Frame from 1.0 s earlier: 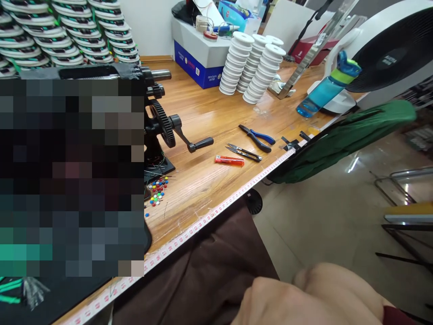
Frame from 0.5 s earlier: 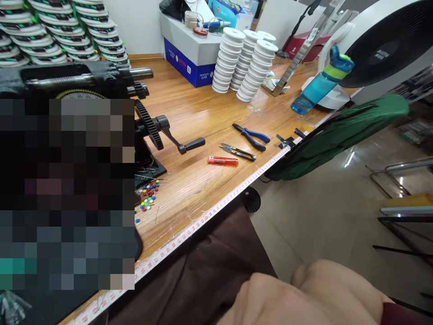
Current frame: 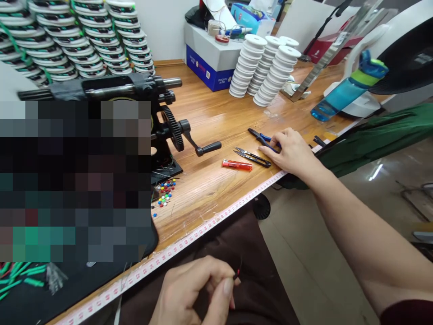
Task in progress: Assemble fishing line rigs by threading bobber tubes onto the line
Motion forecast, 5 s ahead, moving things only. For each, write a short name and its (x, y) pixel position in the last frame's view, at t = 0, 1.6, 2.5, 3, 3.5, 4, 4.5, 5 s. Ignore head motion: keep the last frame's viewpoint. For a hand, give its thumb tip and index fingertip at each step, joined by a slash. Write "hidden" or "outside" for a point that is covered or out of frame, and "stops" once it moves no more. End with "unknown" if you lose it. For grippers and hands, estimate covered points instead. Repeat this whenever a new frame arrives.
blue and black pliers: (264, 140) (255, 270) (268, 141) (265, 142) stops
black thread snips: (253, 157) (253, 157) (253, 157) (251, 158) (259, 261) (240, 286) (264, 161) (247, 150)
fishing line rig with red tube: (238, 272) (220, 276) (217, 267) (215, 262) (204, 263) (213, 266) (210, 269) (204, 277)
left hand: (227, 275)/(235, 295) (208, 270)/(226, 265) unknown
right hand: (261, 148)/(272, 148) (262, 281)/(267, 308) (268, 146)/(277, 153) (256, 161)/(251, 157) (263, 258)/(254, 289) (244, 271)/(244, 307) (257, 169)/(256, 165) (232, 173)/(240, 171)

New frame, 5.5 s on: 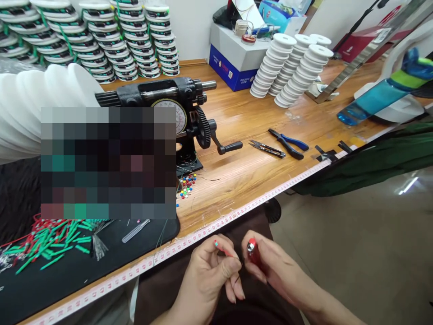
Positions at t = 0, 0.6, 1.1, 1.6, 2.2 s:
red lighter: (254, 252) (248, 259) stops
right hand: (254, 238)/(248, 262) (244, 240)/(246, 272) stops

